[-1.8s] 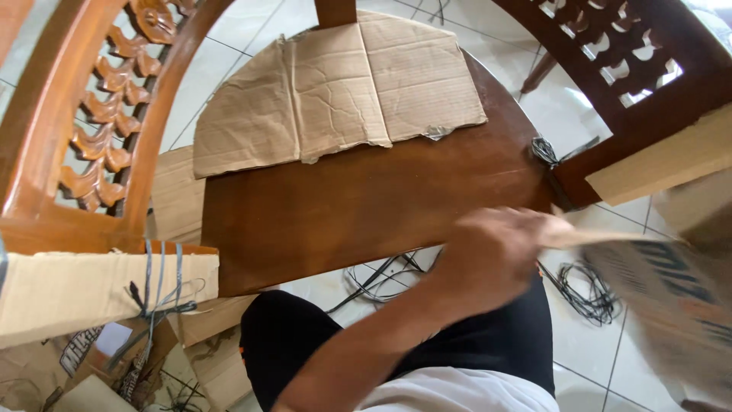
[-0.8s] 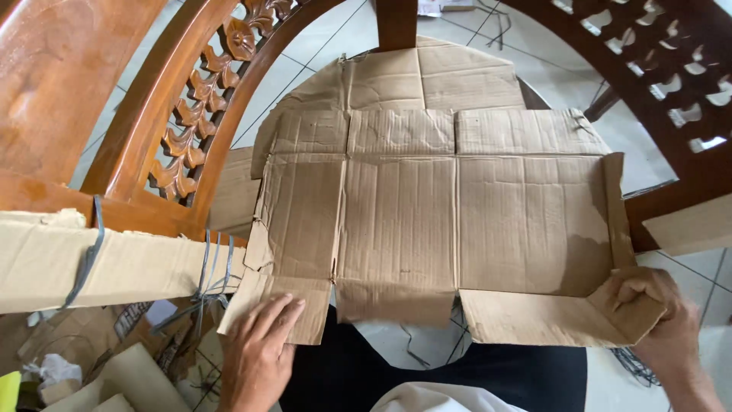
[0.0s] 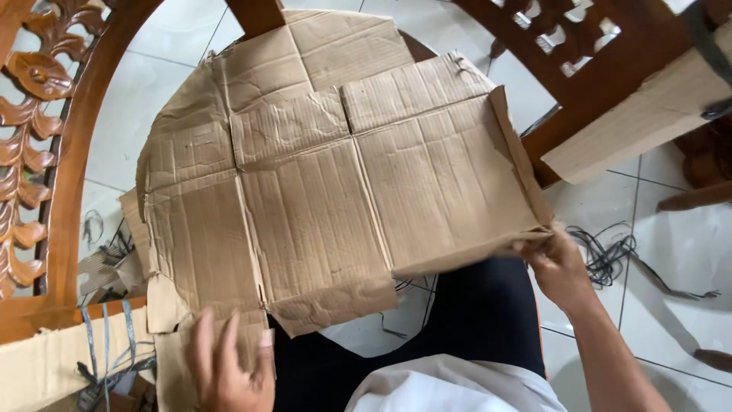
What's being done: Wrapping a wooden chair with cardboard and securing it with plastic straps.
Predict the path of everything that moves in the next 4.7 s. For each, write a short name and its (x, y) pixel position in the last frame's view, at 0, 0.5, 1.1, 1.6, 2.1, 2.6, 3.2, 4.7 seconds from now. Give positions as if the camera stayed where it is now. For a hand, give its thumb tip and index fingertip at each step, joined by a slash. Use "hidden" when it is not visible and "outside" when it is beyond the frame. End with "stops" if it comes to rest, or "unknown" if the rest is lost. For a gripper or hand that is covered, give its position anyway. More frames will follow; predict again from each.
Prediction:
large flattened cardboard box: (332, 212) (380, 198) (360, 198) (360, 193) (368, 207) (390, 211) (397, 215) (399, 198)
left hand: (267, 338)/(238, 318) (253, 339)/(215, 339) (298, 332)/(256, 309) (340, 300)/(307, 235) (321, 274)/(278, 236) (287, 215)/(225, 210) (254, 165)/(204, 178) (334, 201)/(294, 169)
right hand: (522, 249)/(522, 239) (570, 244)/(576, 228) (565, 264)/(586, 249) (467, 222)/(474, 174) (467, 121)/(502, 89) (489, 133)/(529, 101) (496, 136)/(537, 104) (465, 173)/(487, 128)

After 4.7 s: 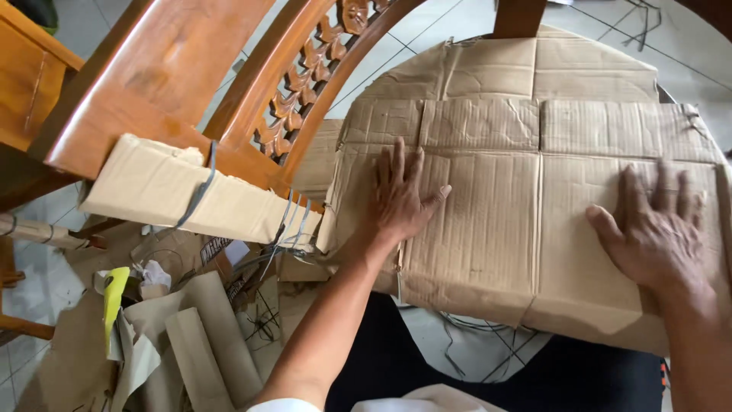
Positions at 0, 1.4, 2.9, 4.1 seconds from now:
large flattened cardboard box: (509, 212) (484, 224) (422, 180) (417, 190)
carved wooden chair with curved back: (297, 103) (297, 103) (297, 103) (549, 42)
left hand: (446, 192)/(418, 152) (441, 201)/(417, 168) (393, 240)/(400, 244) (483, 312)/(521, 264)
right hand: (593, 211)/(633, 175) (579, 216)/(610, 172) (592, 332)/(614, 308) (682, 292)/(639, 261)

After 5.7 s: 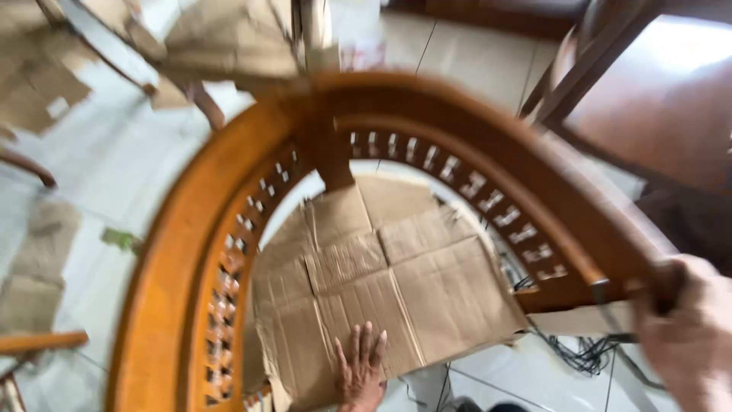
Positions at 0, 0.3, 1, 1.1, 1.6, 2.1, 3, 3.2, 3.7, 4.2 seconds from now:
large flattened cardboard box: (383, 307) (371, 285) stops
carved wooden chair with curved back: (360, 217) (344, 259) (365, 252) (357, 251) (373, 195) (406, 165) (424, 162) (422, 165) (464, 197) (464, 197)
black plastic strap: hidden hidden hidden hidden hidden (446, 117) (436, 163) (436, 162) (484, 150) (483, 172)
left hand: (388, 382)/(382, 332) outside/(395, 395) outside (379, 392)/(369, 372) (372, 122)/(358, 115) (368, 123)/(365, 121) (401, 126)/(395, 115) (403, 125)/(395, 121) (478, 153)/(485, 143) (462, 156)/(456, 160)
right hand: (645, 286)/(667, 278) (562, 304)/(599, 271) (581, 290)/(612, 236) (576, 274)/(601, 225) (539, 267)/(548, 216) (579, 233)/(547, 236) (479, 218)/(482, 209) (483, 197)/(480, 189) (491, 165)/(487, 152) (513, 198)/(513, 191)

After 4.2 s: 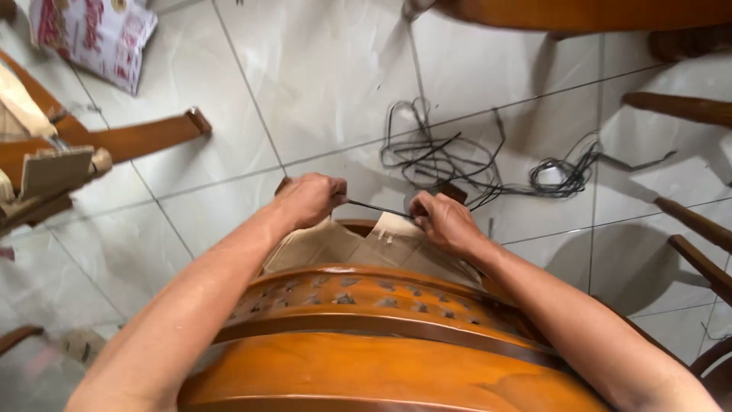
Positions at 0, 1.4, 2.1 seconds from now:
carved wooden chair with curved back: (372, 332) (336, 362) (345, 370)
black plastic strap: (375, 207) (323, 225) (318, 255)
left hand: (345, 199)/(341, 202) (250, 218)/(248, 231) (278, 270)/(282, 277)
right hand: (417, 222)/(414, 214) outside (467, 390)/(456, 363)

